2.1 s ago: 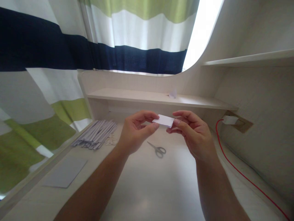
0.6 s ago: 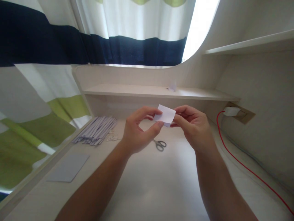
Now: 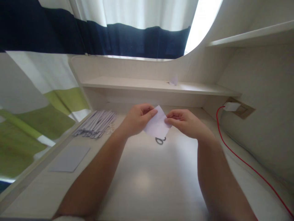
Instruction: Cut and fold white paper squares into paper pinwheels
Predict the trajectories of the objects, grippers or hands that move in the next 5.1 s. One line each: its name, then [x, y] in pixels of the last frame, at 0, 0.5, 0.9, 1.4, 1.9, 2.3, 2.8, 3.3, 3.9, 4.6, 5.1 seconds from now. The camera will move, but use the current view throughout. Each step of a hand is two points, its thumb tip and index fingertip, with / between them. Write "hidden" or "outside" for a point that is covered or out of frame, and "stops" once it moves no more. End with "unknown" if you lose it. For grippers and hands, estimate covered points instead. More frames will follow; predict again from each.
white paper square: [158, 124] [151, 140] [149, 142] [138, 135] [139, 135] [140, 133] [146, 140] [152, 143] [142, 131] [138, 128] [136, 126]
black-handled scissors: [159, 139] [158, 140] [157, 141] [157, 141] [158, 146] [165, 139] [161, 145] [167, 144] [161, 146] [153, 154] [153, 155]
left hand: [158, 111]/[155, 118] [146, 130]/[145, 134] [148, 140]/[147, 139] [140, 134]/[138, 130] [140, 135]/[138, 130] [140, 134]/[139, 132] [146, 139]/[145, 137] [150, 143]/[149, 143] [137, 133]/[138, 135] [135, 130]/[136, 130] [134, 130]/[135, 129]
right hand: [166, 121]/[167, 124] [153, 147]/[152, 141] [157, 142]/[157, 142] [160, 144]/[162, 142] [164, 147]/[166, 146] [159, 137]/[163, 144] [154, 145]/[157, 146] [159, 143]/[160, 143] [157, 146]/[160, 147] [150, 157]/[155, 158] [150, 156]/[156, 158]

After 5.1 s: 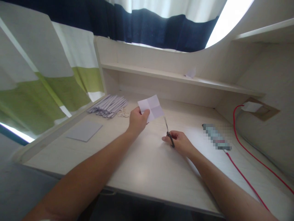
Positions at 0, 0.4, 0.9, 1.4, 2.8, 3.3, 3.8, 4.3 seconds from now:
white paper square: [151, 108] [157, 113] [160, 115] stops
left hand: [150, 110]/[150, 111] [154, 114]/[155, 115] [158, 116]/[158, 116] stops

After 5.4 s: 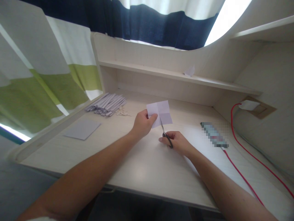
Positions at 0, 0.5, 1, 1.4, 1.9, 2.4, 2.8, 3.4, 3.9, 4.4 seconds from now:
white paper square: [159, 114] [158, 113] [155, 113] [164, 123] [167, 122] [166, 122] [156, 109] [158, 109] stops
black-handled scissors: [164, 133] [165, 132] [170, 130] [180, 121] [185, 120] [183, 121] [174, 126] [167, 132] stops
left hand: [157, 114]/[157, 115] [155, 113]/[155, 113] [150, 114]/[150, 112] [159, 121]/[160, 119] [165, 122]/[162, 118] [164, 127]/[162, 127] [155, 114]/[153, 115] [156, 115]/[154, 115] stops
right hand: [159, 139]/[166, 144] [159, 138]/[166, 143] [163, 134]/[169, 139] [170, 124]/[173, 130] [173, 125]/[177, 132] [172, 125]/[176, 131] [166, 129]/[168, 133] [161, 138]/[169, 144] stops

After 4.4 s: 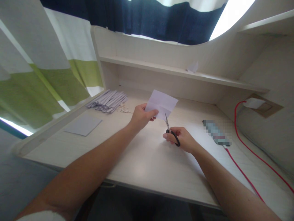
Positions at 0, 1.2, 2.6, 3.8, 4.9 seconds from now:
white paper square: [162, 104] [156, 101] [171, 126] [173, 123] [173, 124]
black-handled scissors: [169, 130] [174, 130] [178, 135] stops
left hand: [159, 111]/[157, 111] [155, 107]/[153, 108] [164, 120]/[167, 117] [173, 131]/[168, 135] [170, 121]/[168, 126]
right hand: [163, 135]/[171, 141] [170, 138]/[177, 140] [177, 125]/[175, 121] [176, 122]/[177, 118] [176, 120]/[174, 124]

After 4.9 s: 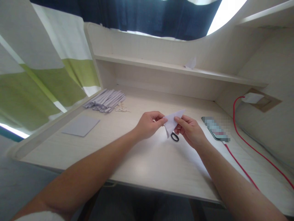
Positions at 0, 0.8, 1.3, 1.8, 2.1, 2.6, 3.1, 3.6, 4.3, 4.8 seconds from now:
white paper square: [171, 122] [172, 123] [172, 124] [173, 124] [172, 118] [170, 111] [169, 110] [175, 120] [167, 127] [166, 126]
left hand: [168, 119]/[167, 123] [168, 119]/[164, 124] [168, 118]/[164, 124] [168, 122]/[164, 127] [166, 117]/[162, 122] [164, 113]/[162, 118] [164, 111]/[161, 117] [170, 121]/[166, 125] [170, 122]/[165, 123] [168, 119]/[160, 122]
right hand: [175, 117]/[173, 121] [179, 115]/[178, 121] [182, 113]/[180, 122] [178, 115]/[174, 123] [172, 121]/[170, 128] [173, 121]/[172, 129] [172, 123]/[170, 130] [178, 117]/[175, 123] [171, 125]/[172, 133] [171, 125]/[171, 132]

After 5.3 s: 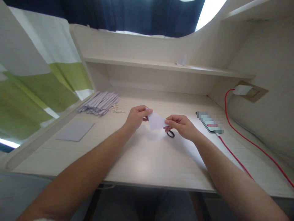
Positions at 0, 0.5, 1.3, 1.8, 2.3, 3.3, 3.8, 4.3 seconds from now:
white paper square: [156, 121] [161, 126] [158, 118] [155, 111] [149, 104] stops
black-handled scissors: [169, 131] [169, 131] [169, 131] [170, 129] [164, 121] [140, 114] [142, 114] [142, 114]
left hand: [154, 111]/[151, 114] [157, 119]/[153, 122] [152, 116]/[150, 121] [150, 110]/[146, 116] [143, 102]/[140, 109] [141, 99]/[142, 104] stops
right hand: [165, 122]/[164, 126] [167, 118]/[169, 123] [170, 124]/[174, 123] [178, 133]/[179, 133] [166, 127]/[170, 127] [158, 131]/[162, 133] stops

